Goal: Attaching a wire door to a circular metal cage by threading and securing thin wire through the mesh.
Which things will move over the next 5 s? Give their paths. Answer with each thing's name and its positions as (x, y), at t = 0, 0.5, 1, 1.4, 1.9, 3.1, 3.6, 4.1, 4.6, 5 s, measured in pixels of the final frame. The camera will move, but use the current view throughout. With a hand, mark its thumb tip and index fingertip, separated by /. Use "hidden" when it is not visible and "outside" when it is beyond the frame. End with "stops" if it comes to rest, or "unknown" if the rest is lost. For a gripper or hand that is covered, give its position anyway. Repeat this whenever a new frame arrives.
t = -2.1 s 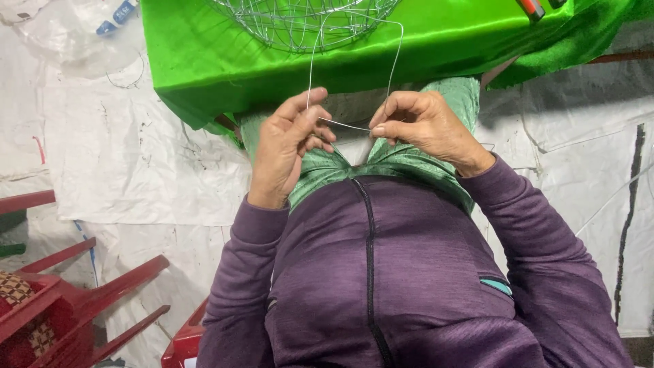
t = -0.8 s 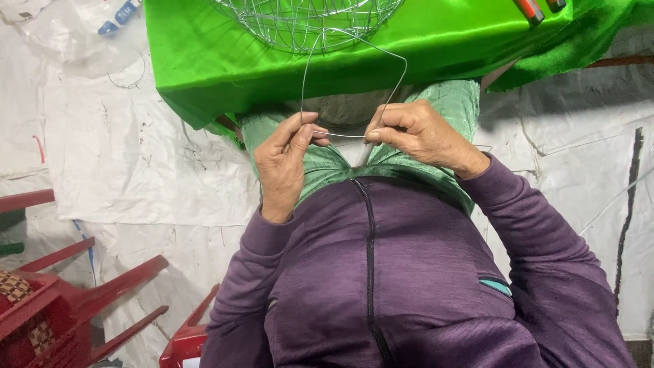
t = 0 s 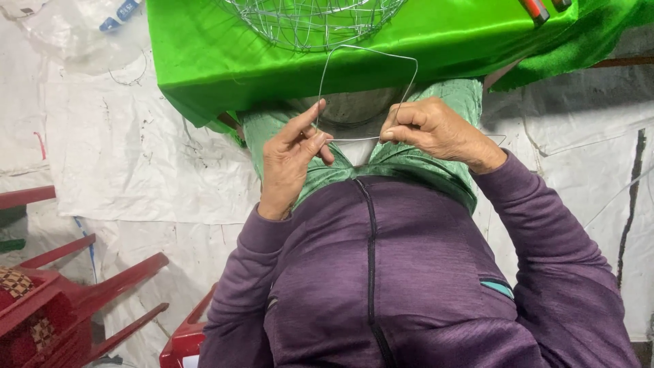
square bent wire frame: (363, 94) (346, 106) (354, 117) (345, 121) (325, 125) (337, 80) (334, 85) (323, 89) (332, 95) (333, 93)
thin tying wire: (488, 137) hidden hidden hidden hidden (497, 83) (494, 91) (491, 98) (489, 104) (487, 103)
left hand: (324, 135)/(318, 100) (311, 85)/(310, 55) (316, 104)/(317, 79) (293, 91)/(299, 88) (332, 78)/(328, 85) (334, 143)/(316, 142) (336, 141)/(317, 145) (330, 142)/(311, 144) (335, 148)/(315, 150) (332, 146)/(312, 149)
right hand: (384, 135)/(397, 145) (376, 152)/(381, 157) (380, 153)/(383, 158) (390, 142)/(401, 144) (374, 146)/(382, 150) (384, 122)/(394, 123) (373, 123)/(389, 126) (376, 125)/(374, 128) (380, 106)/(368, 107) (376, 113)/(378, 121)

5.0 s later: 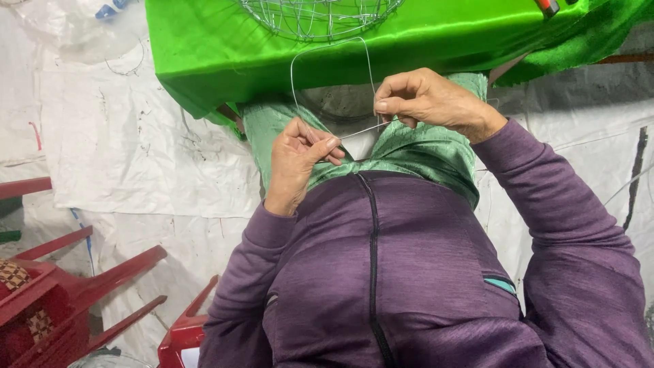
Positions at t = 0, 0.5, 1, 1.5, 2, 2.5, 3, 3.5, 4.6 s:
square bent wire frame: (335, 87) (337, 89) (333, 58) (338, 26) (337, 25) (342, 62) (351, 90) (399, 79) (375, 64)
thin tying wire: (493, 100) (492, 100) (486, 81) (476, 51) (477, 52) (489, 88) (505, 114) (512, 110) hidden
left hand: (333, 142)/(313, 143) (332, 142)/(313, 143) (322, 113)/(314, 106) (319, 68)/(312, 68) (317, 66)/(310, 66) (324, 126)/(319, 113) (321, 110)/(332, 98) (368, 109)/(378, 100) (331, 84)/(346, 83)
right hand: (378, 108)/(380, 116) (382, 124)/(388, 120) (376, 101)/(381, 94) (376, 55)/(380, 51) (373, 56)/(378, 51) (386, 112)/(389, 106) (391, 136)/(390, 124) (534, 115)/(537, 111) (470, 85)/(468, 86)

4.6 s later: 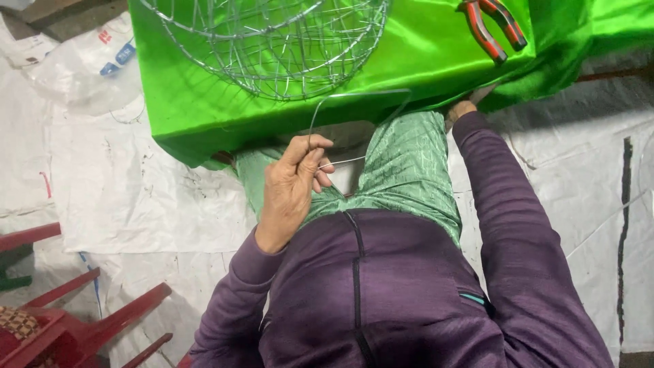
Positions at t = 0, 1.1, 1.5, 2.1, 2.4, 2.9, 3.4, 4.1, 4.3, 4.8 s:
square bent wire frame: (356, 128) (264, 169) (331, 159) (337, 159) (338, 155) (336, 114) (319, 89) (317, 76) stops
thin tying wire: hidden (397, 173) (382, 191) (347, 185) (345, 182) (390, 144) (436, 106) (436, 96) stops
left hand: (318, 147)/(331, 144) (227, 195)/(243, 183) (295, 187)/(310, 172) (290, 178)/(309, 169) (293, 179)/(308, 163) (303, 173)/(302, 158) (299, 131)/(292, 130) (296, 107)/(290, 106) (297, 104)/(286, 98) (296, 98)/(279, 94)
right hand: (454, 109)/(452, 109) (458, 167)/(453, 177) (393, 186)/(373, 165) (355, 206)/(351, 201) (355, 204)/(355, 201) (366, 157)/(373, 157) (352, 119)/(355, 117) (349, 95)/(355, 96) stops

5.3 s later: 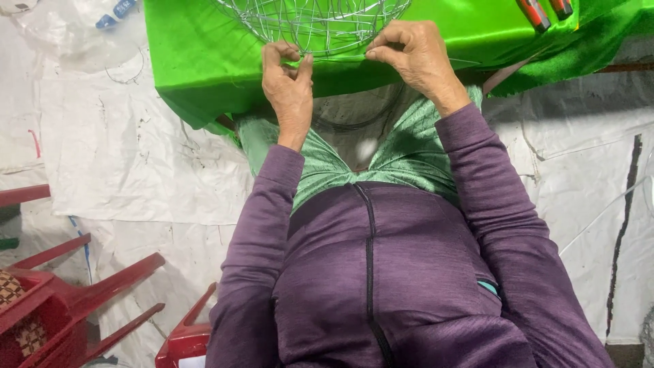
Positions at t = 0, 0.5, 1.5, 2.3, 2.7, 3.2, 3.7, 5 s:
square bent wire frame: (339, 28) (340, 29) (336, 69) (336, 28) (333, 36) (293, 116) (298, 122) (322, 152)
thin tying wire: (460, 60) (460, 65) hidden (467, 62) (463, 70) (359, 137) (347, 157) hidden
left hand: (312, 56)/(296, 49) (307, 65)/(291, 47) (292, 100)/(299, 89) (304, 73)/(297, 66) (305, 76)/(298, 67) (265, 159)/(258, 145) (244, 163)/(245, 149) (330, 127)/(336, 118)
right hand: (367, 52)/(372, 54) (366, 64)/(370, 64) (363, 131)/(356, 111) (375, 67)/(375, 58) (377, 84)/(367, 66) (375, 160)/(373, 165) (372, 175)/(365, 158) (389, 163)/(383, 165)

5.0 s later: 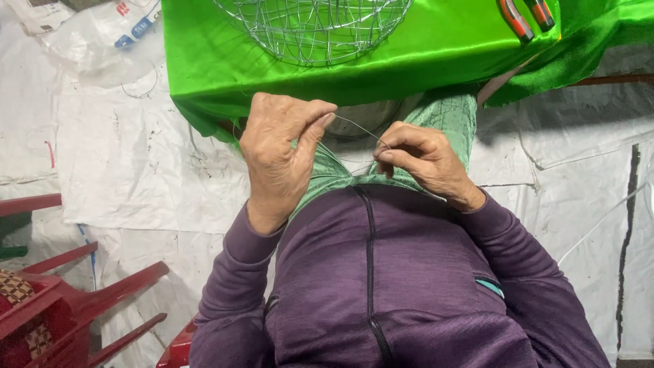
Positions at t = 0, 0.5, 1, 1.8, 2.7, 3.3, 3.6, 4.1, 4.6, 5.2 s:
square bent wire frame: (322, 138) (366, 106) (392, 79) (379, 83) (376, 112) (372, 114) (346, 100) (343, 79) (338, 42) (335, 40)
left hand: (329, 110)/(334, 102) (301, 115)/(312, 98) (323, 107)/(328, 81) (315, 110)/(313, 98) (317, 126)/(318, 119) (316, 132)/(310, 109) (299, 123)/(297, 111) (290, 110)/(291, 102) (293, 90)/(281, 70) (296, 81)/(283, 55)
right hand: (384, 153)/(379, 155) (412, 121)/(409, 114) (460, 79)/(457, 60) (443, 72)/(437, 51) (421, 84)/(405, 83) (409, 86)/(397, 88) (397, 91)/(386, 84) (373, 88)/(368, 80) (382, 40)/(376, 31) (379, 34)/(374, 25)

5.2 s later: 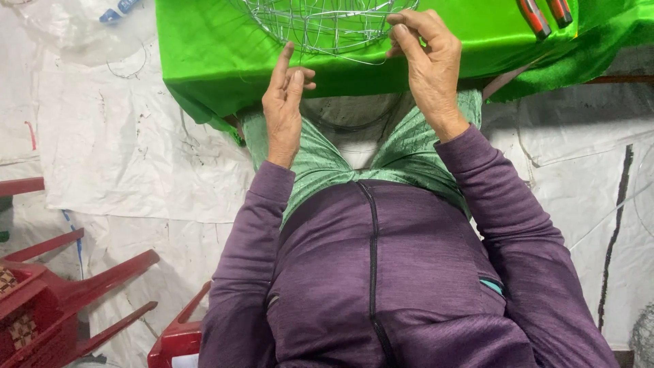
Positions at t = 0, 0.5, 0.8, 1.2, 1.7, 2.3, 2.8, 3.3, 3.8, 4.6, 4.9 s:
square bent wire frame: (345, 33) (350, 32) (350, 31) (350, 32) (354, 54) (354, 77) (338, 33) (340, 31) (340, 30) (340, 34) (337, 43)
left hand: (301, 75)/(287, 46) (305, 70)/(296, 42) (305, 74)/(291, 44) (305, 73)/(292, 45) (304, 86)/(302, 68) (308, 100)/(307, 92) (291, 66)/(292, 62) (297, 64)/(297, 63) (300, 59)/(288, 33) (297, 61)/(283, 36) (295, 68)/(289, 49)
right hand: (395, 30)/(391, 19) (397, 29)/(392, 12) (394, 30)/(390, 13) (394, 31)/(400, 26) (399, 54)/(400, 48) (394, 77)/(396, 70) (386, 31)/(390, 20) (387, 22)/(391, 16) (386, 20)/(390, 13) (387, 28)/(390, 22) (384, 35)/(387, 30)

